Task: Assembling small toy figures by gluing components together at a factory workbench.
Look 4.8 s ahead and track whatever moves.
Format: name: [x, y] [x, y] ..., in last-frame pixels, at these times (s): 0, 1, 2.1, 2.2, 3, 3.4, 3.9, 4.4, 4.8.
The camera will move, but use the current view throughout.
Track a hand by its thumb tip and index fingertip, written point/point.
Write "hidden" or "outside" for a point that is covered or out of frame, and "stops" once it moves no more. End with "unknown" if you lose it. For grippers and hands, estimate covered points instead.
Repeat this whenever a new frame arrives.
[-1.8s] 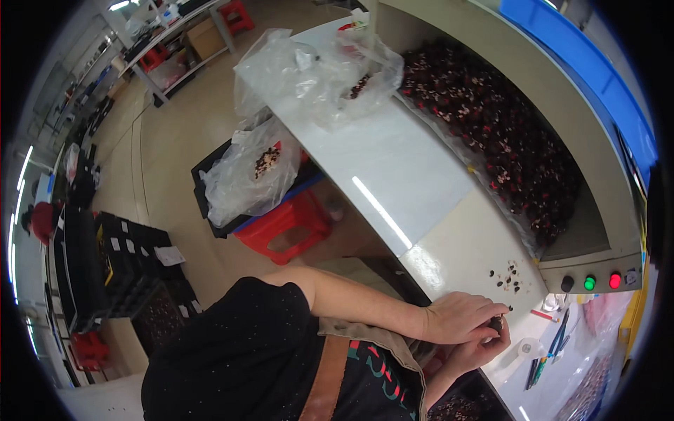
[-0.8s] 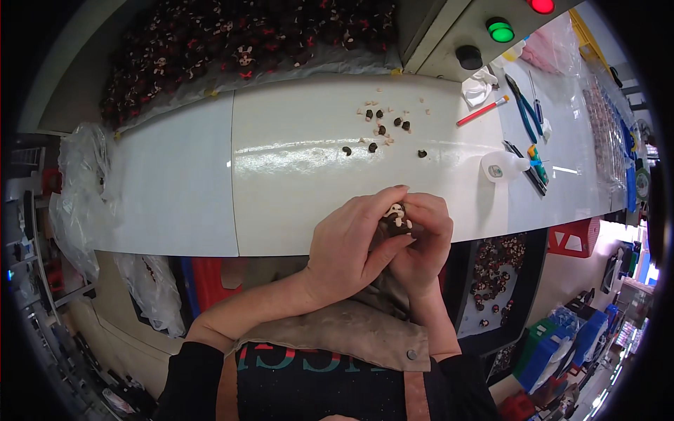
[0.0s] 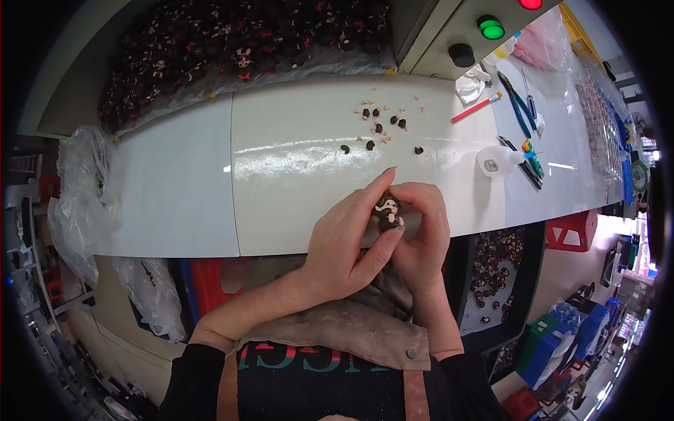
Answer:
small brown doll figure with red bow: [388, 212] [389, 214] [383, 216] [380, 218] [373, 203] [378, 204] [376, 198] stops
left hand: [396, 233]/[388, 173] [392, 237]/[387, 176] [390, 238]/[389, 178] [388, 239]/[388, 179] [388, 222]/[389, 167] [358, 186]/[394, 172] [341, 180]/[391, 184] [338, 182]/[397, 188] [339, 183]/[396, 193]

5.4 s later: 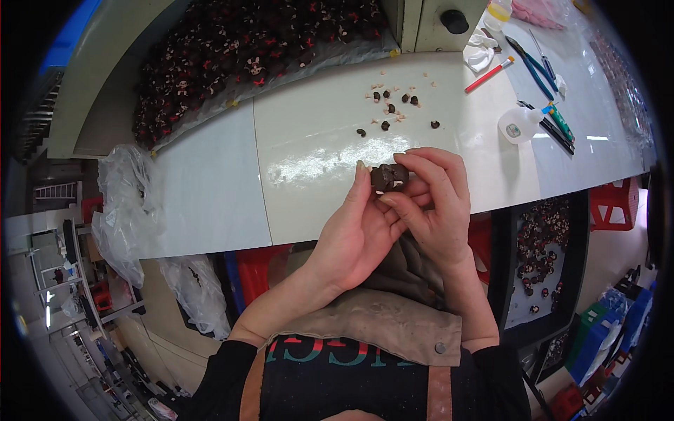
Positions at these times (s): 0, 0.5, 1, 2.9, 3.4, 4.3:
small brown doll figure with red bow: [390, 178] [391, 181] [389, 181] [394, 187] [519, 240] hidden
left hand: [353, 166]/[412, 168] [353, 167]/[410, 171] [353, 167]/[407, 173] [364, 178]/[385, 160] outside [325, 191]/[353, 157]
right hand: [386, 196]/[404, 160] [389, 196]/[403, 164] [393, 192]/[404, 160] [393, 212]/[411, 183] [524, 246]/[526, 243] [412, 198]/[410, 189]

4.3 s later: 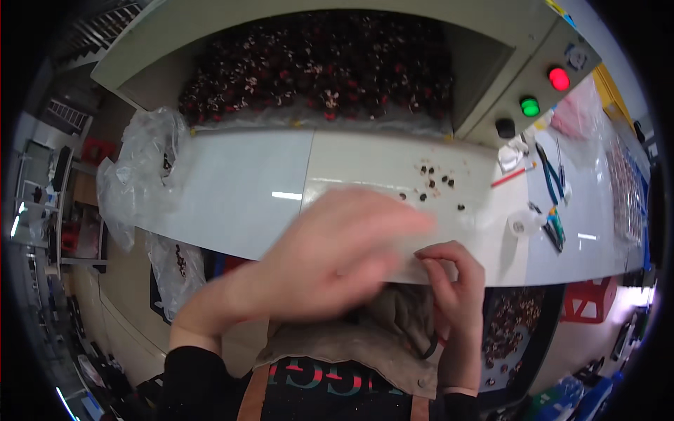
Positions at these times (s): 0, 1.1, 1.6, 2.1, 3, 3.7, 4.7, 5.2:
small brown doll figure with red bow: hidden hidden [350, 129] [374, 238] [391, 241] [393, 241] [390, 247] [396, 248]
left hand: [394, 247]/[422, 229] [338, 43]/[345, 33] [355, 142]/[358, 123] [375, 235]/[386, 221] [378, 227]/[396, 223] [376, 230]/[395, 222] [377, 229]/[391, 229] [381, 233]/[391, 232]
right hand: [428, 262]/[429, 254] [404, 246]/[406, 241] [387, 253]/[383, 235] [403, 249]/[410, 223] [381, 264]/[401, 249] [390, 263]/[405, 246] [390, 266]/[407, 245] [390, 269]/[408, 246]

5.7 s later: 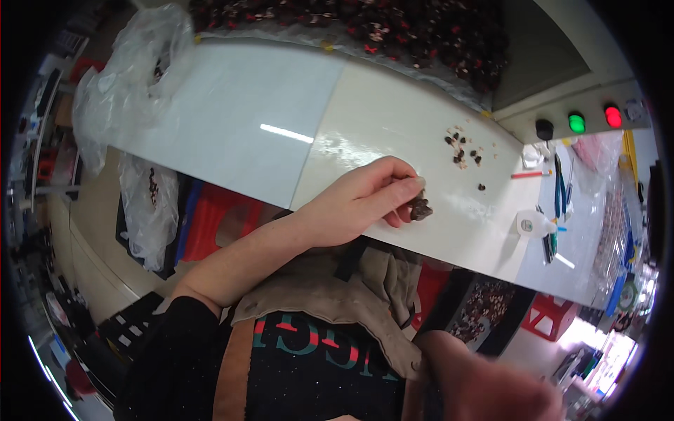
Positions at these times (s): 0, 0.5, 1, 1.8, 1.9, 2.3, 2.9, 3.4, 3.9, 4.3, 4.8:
small brown doll figure with red bow: [419, 204] [413, 208] [411, 205] [408, 212] [408, 211] [411, 213] [418, 214] stops
left hand: [416, 184]/[421, 187] [415, 183]/[433, 191] [412, 194]/[430, 195] [403, 196]/[424, 194] [409, 209]/[427, 191] [412, 234]/[431, 192] [423, 234]/[428, 198] [429, 240]/[428, 194] [415, 225]/[431, 189] [408, 218]/[429, 193] [405, 214]/[428, 191]
right hand: [479, 349]/[500, 305] [501, 410]/[513, 385] [423, 281]/[449, 275] [393, 228]/[420, 223] [391, 229]/[421, 224] [397, 228]/[426, 215] [402, 217]/[431, 207] [400, 220]/[436, 211] [400, 226]/[438, 213] stops

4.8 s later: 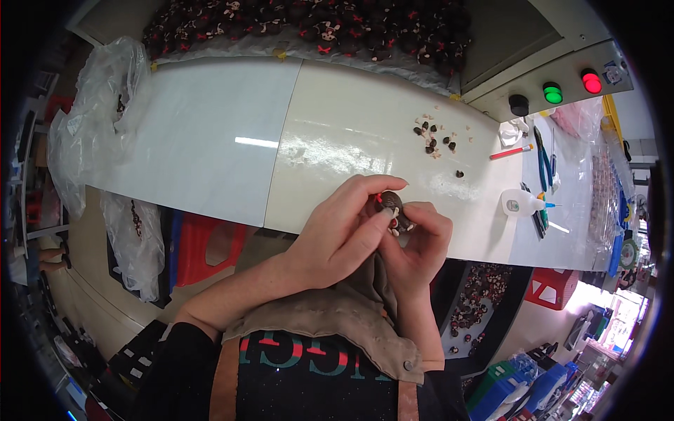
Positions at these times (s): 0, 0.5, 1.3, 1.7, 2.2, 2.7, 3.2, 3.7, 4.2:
small brown doll figure with red bow: [393, 210] [396, 211] [390, 212] [402, 214] [421, 219] [409, 228] [412, 234] stops
white glue bottle with blue nozzle: [519, 203] [519, 203] [519, 203] [519, 203] [519, 203] [518, 204] [499, 268] [465, 275] [462, 274]
left hand: [376, 216]/[397, 188] [381, 199]/[399, 192] [374, 214]/[392, 193] [381, 210]/[398, 190] [409, 213]/[422, 193] [401, 215]/[424, 206] [408, 256]/[427, 211] [413, 262]/[430, 213] [414, 265]/[429, 217]
right hand: [373, 228]/[408, 212] [371, 235]/[409, 208] [376, 228]/[402, 209] [382, 223]/[406, 209] [485, 251]/[511, 240] [509, 205]/[519, 196] [480, 276]/[501, 251] [445, 292]/[469, 266] [443, 290]/[468, 265]

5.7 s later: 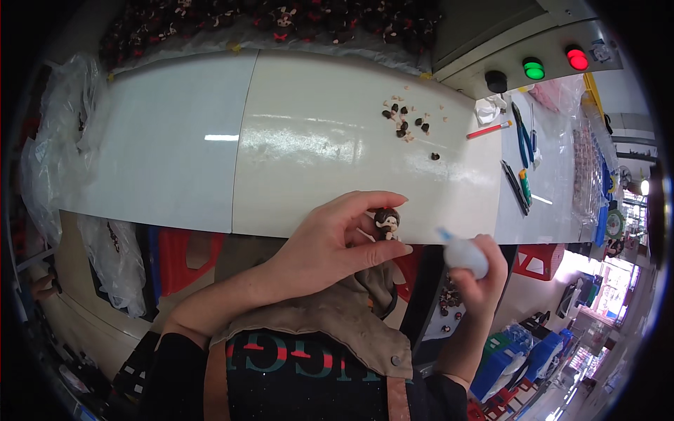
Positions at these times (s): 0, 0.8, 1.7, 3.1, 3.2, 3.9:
small brown doll figure with red bow: [386, 224] [387, 216] [397, 215] [397, 214] [396, 215] [401, 219]
white glue bottle with blue nozzle: [464, 256] [493, 192] [493, 192] hidden hidden hidden
left hand: [391, 254]/[402, 205] [396, 233]/[391, 173] [406, 241]/[412, 191] [413, 238]/[406, 193] [414, 238]/[407, 194] [414, 248]/[409, 204]
right hand: [447, 264]/[465, 241] [371, 237]/[410, 189] [393, 226]/[400, 198] [381, 220]/[391, 195] [381, 221]/[391, 196] [382, 228]/[392, 200]

